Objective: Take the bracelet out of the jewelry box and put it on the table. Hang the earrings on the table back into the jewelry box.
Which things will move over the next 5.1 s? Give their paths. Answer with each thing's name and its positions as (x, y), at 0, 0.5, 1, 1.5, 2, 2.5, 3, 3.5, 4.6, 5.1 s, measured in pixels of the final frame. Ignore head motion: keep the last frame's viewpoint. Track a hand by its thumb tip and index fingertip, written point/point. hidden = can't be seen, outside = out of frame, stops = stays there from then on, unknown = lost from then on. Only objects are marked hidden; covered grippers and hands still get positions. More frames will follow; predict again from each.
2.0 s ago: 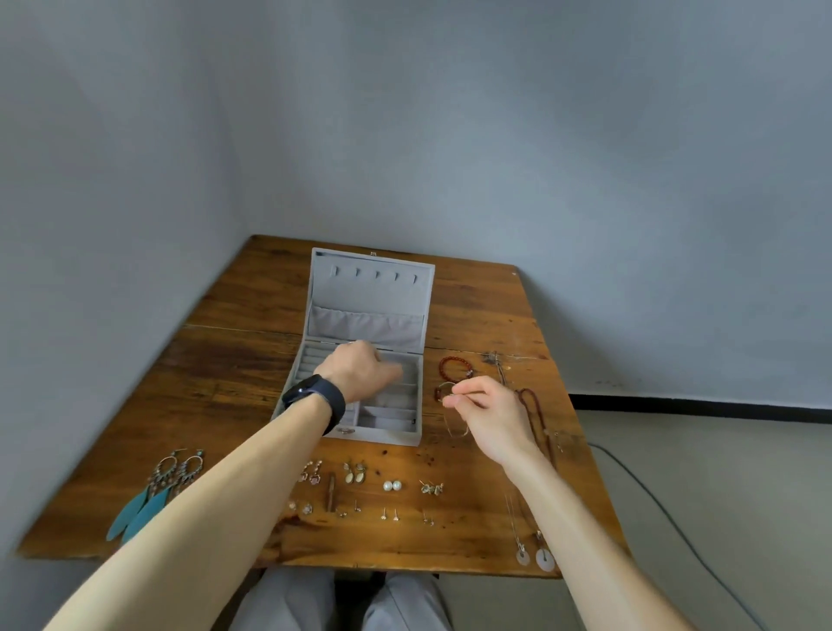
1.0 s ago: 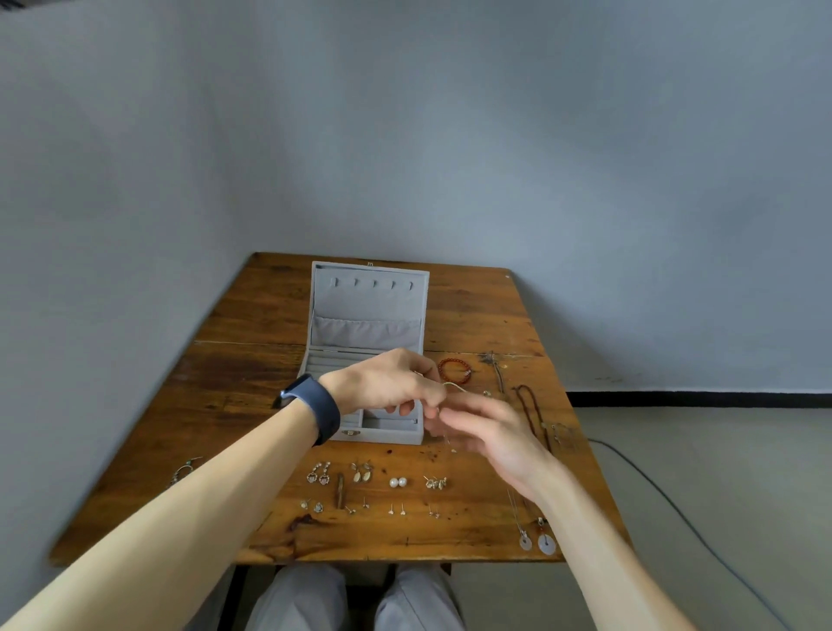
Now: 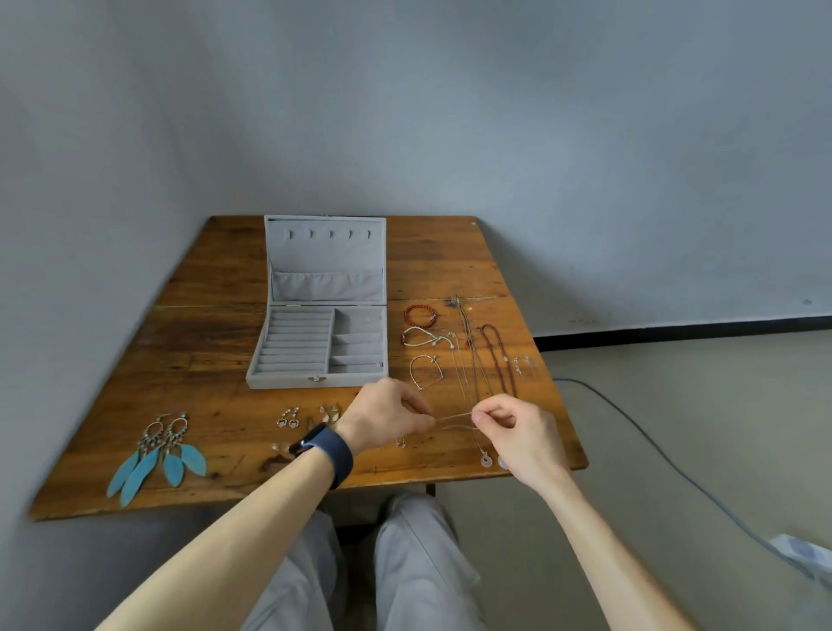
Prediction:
thin chain bracelet: (452, 420) (437, 405) (429, 407) (433, 404) (434, 405) (435, 406) (435, 406) (435, 406) (435, 406) hidden
turquoise feather earring: (177, 449) (177, 449) (177, 449) (177, 449) (177, 449) (177, 449) (179, 453) (183, 456) (295, 417) (312, 401)
turquoise feather earring: (140, 459) (140, 459) (140, 459) (140, 459) (140, 459) (151, 463) (160, 466) (152, 466) (260, 425) (268, 401)
left hand: (434, 416)/(434, 413) (413, 386)/(416, 387) (405, 390)/(404, 389) (404, 383)/(402, 384) (330, 376)/(334, 372) (146, 424)/(154, 417) (141, 412)/(141, 402) (139, 407)/(138, 413) (274, 371)/(281, 377) (296, 347)/(300, 350)
right hand: (477, 414)/(473, 416) (458, 406)/(459, 402) (454, 399)/(453, 393) (459, 397)/(457, 385) (414, 402)/(409, 386) (236, 424)/(232, 405) (151, 412)/(164, 403) (169, 425)/(163, 419) (280, 383)/(279, 377) (293, 360)/(292, 365)

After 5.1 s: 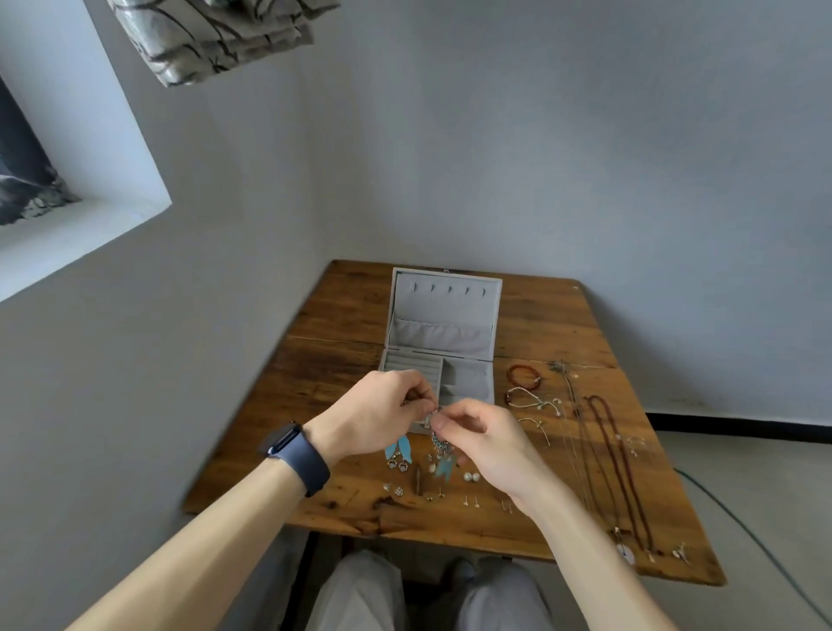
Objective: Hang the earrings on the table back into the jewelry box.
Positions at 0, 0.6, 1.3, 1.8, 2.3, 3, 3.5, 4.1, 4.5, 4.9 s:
turquoise feather earring: (442, 453) (437, 360) (422, 313) (411, 314) (423, 319) (421, 314) (415, 316) (413, 312) stops
turquoise feather earring: (398, 445) (403, 360) (383, 333) (380, 335) (383, 340) stops
left hand: (431, 399)/(434, 402) (422, 327)/(424, 328) (400, 310)/(393, 302) (396, 311)/(391, 305) (401, 314)/(391, 305) (398, 317)/(393, 305) (401, 317)/(391, 304) (398, 317)/(392, 306) (399, 316)/(393, 303) (396, 309)/(389, 300)
right hand: (433, 412)/(429, 416) (424, 335)/(418, 344) (411, 292)/(408, 298) (408, 293)/(404, 298) (416, 307)/(412, 310) (422, 319)/(424, 318) (413, 321)/(413, 320) (419, 318)/(418, 320) (418, 317)/(423, 315) (415, 324)/(416, 314)

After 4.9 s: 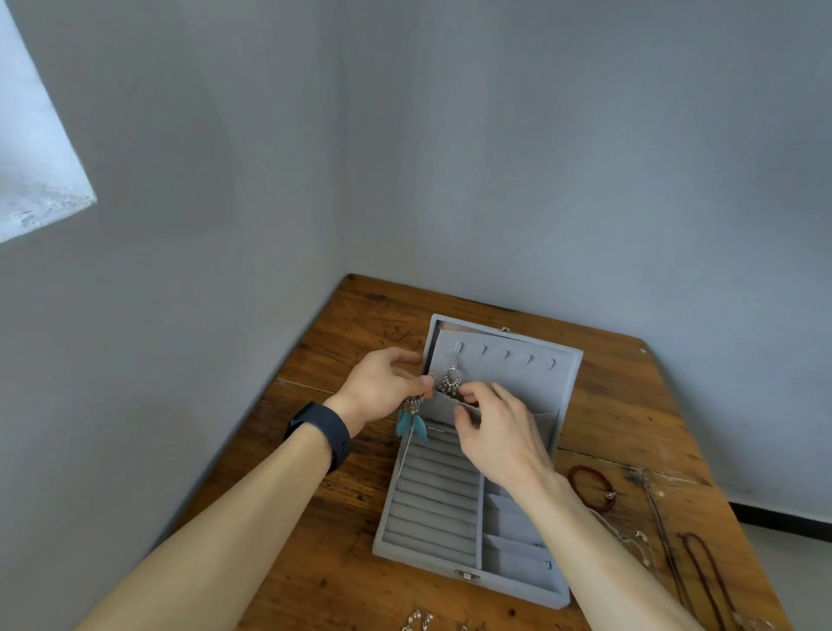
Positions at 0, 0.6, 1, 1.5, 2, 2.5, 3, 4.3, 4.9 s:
turquoise feather earring: (411, 418) (444, 449) (500, 499) (496, 419) (461, 394) (480, 408) (482, 377) (455, 383) (455, 383)
left hand: (434, 379)/(424, 359) (453, 381)/(462, 389) (474, 406)/(478, 418) (443, 358)/(424, 324) (442, 364)/(429, 331) (434, 367)/(415, 330) (421, 402)/(428, 392) (427, 401)/(413, 360) (399, 565)/(398, 506)
right hand: (458, 402)/(459, 385) (451, 409)/(444, 396) (486, 426)/(470, 426) (487, 368)/(476, 373) (459, 345)/(453, 353) (462, 355)/(458, 366) (488, 379)/(486, 371) (497, 426)/(497, 404) outside/(516, 562)

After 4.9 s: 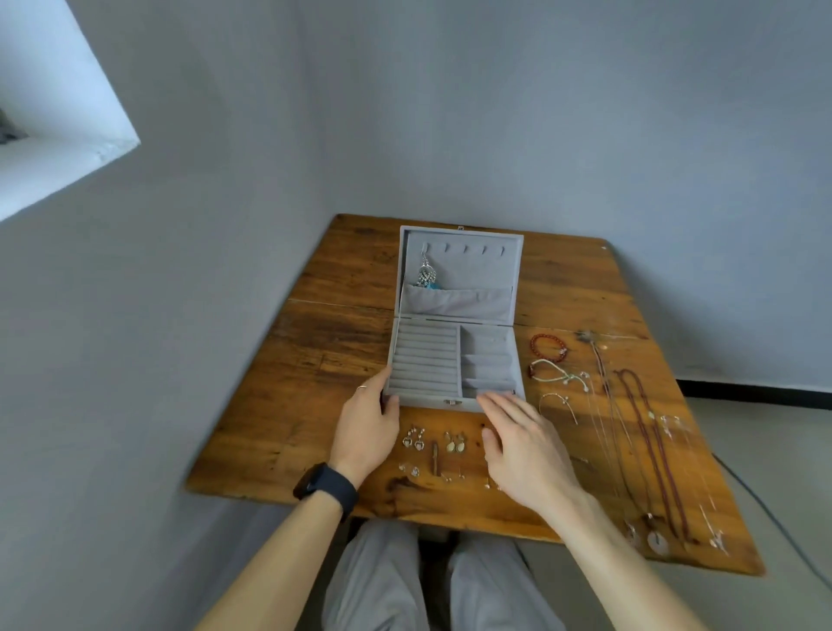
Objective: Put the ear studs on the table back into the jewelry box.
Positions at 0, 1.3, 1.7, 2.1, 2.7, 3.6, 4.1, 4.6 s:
silver ring drop earring: (420, 440) (420, 410) (455, 369) (456, 346) (455, 339) stops
silver ring drop earring: (408, 437) (371, 402) (367, 399) (368, 395) (368, 396) (397, 393) (448, 337) (447, 336)
left hand: (396, 395)/(392, 360) (358, 393)/(369, 386) (359, 394)/(361, 386) (360, 396)/(362, 387) (361, 397)/(362, 388) (397, 385)/(399, 378) (450, 334)/(447, 328) (451, 326)/(448, 326)
right hand: (485, 423)/(480, 386) (422, 403)/(418, 396) (455, 362)/(449, 360) (457, 335)/(450, 335) (456, 323)/(450, 325) (482, 377)/(483, 364) (485, 379)/(479, 370) (486, 377)/(477, 371)

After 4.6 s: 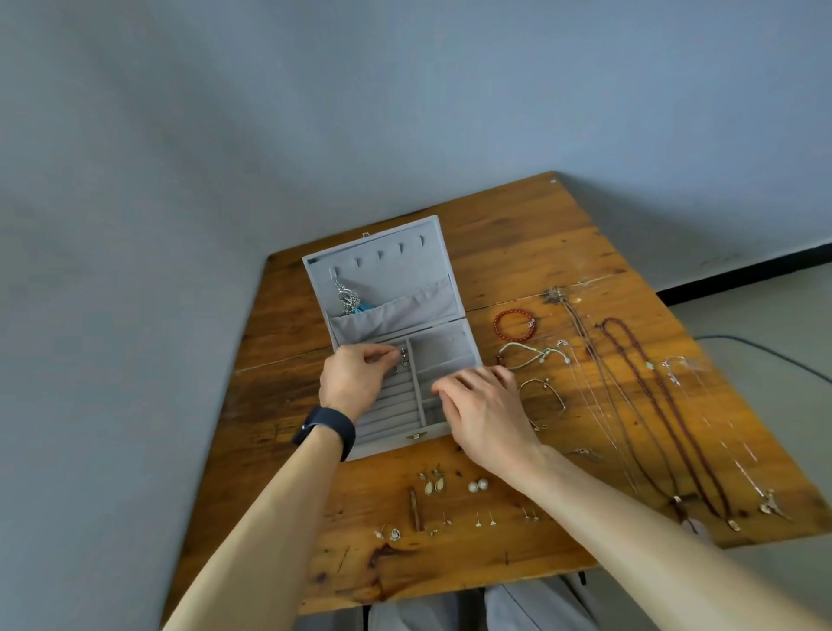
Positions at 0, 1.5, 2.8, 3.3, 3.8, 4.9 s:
pale oval drop earring: (439, 481) (439, 481) (428, 469) (368, 418) (367, 378) (362, 369)
pale oval drop earring: (428, 484) (428, 484) (375, 464) (311, 466) (312, 462) (303, 454)
left hand: (395, 348)/(394, 347) (382, 358)/(387, 352) (362, 462)/(367, 458) (293, 465)/(297, 459) (295, 463)/(300, 453) (290, 454)/(290, 448)
right hand: (448, 395)/(438, 389) (443, 395)/(437, 391) (426, 463)/(420, 461) (364, 407)/(360, 408) (357, 366)/(357, 366) (411, 372)/(410, 365)

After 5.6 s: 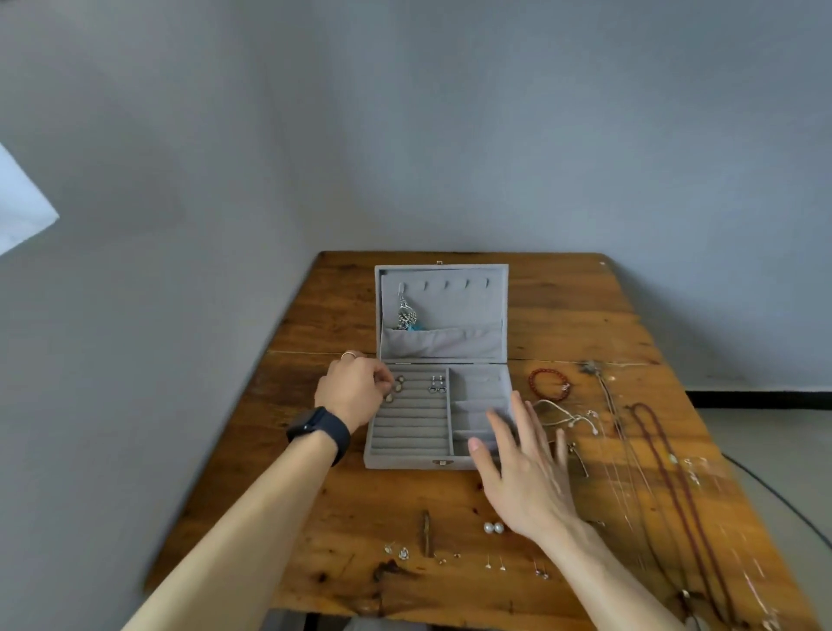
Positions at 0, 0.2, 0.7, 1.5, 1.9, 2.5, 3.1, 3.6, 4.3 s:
small crystal ear stud: (403, 554) (403, 554) (403, 554) (403, 554) (403, 554) (399, 556) (426, 464) (436, 401) (440, 397)
small crystal ear stud: (389, 549) (389, 549) (389, 549) (389, 549) (389, 549) (382, 554) (355, 525) (362, 529) (365, 529)
left hand: (388, 380)/(395, 384) (387, 377)/(396, 382) (387, 367)/(388, 371) (381, 380)/(388, 370) (364, 502)/(375, 478) (376, 543)/(380, 535) (350, 532)/(351, 530) stops
right hand: (477, 439)/(488, 405) (478, 441)/(487, 409) (477, 440)/(487, 411) (476, 439)/(487, 411) (452, 499)/(456, 465) (401, 571)/(403, 549) (430, 475)/(422, 467) (436, 402)/(433, 405) (437, 398)/(435, 398)

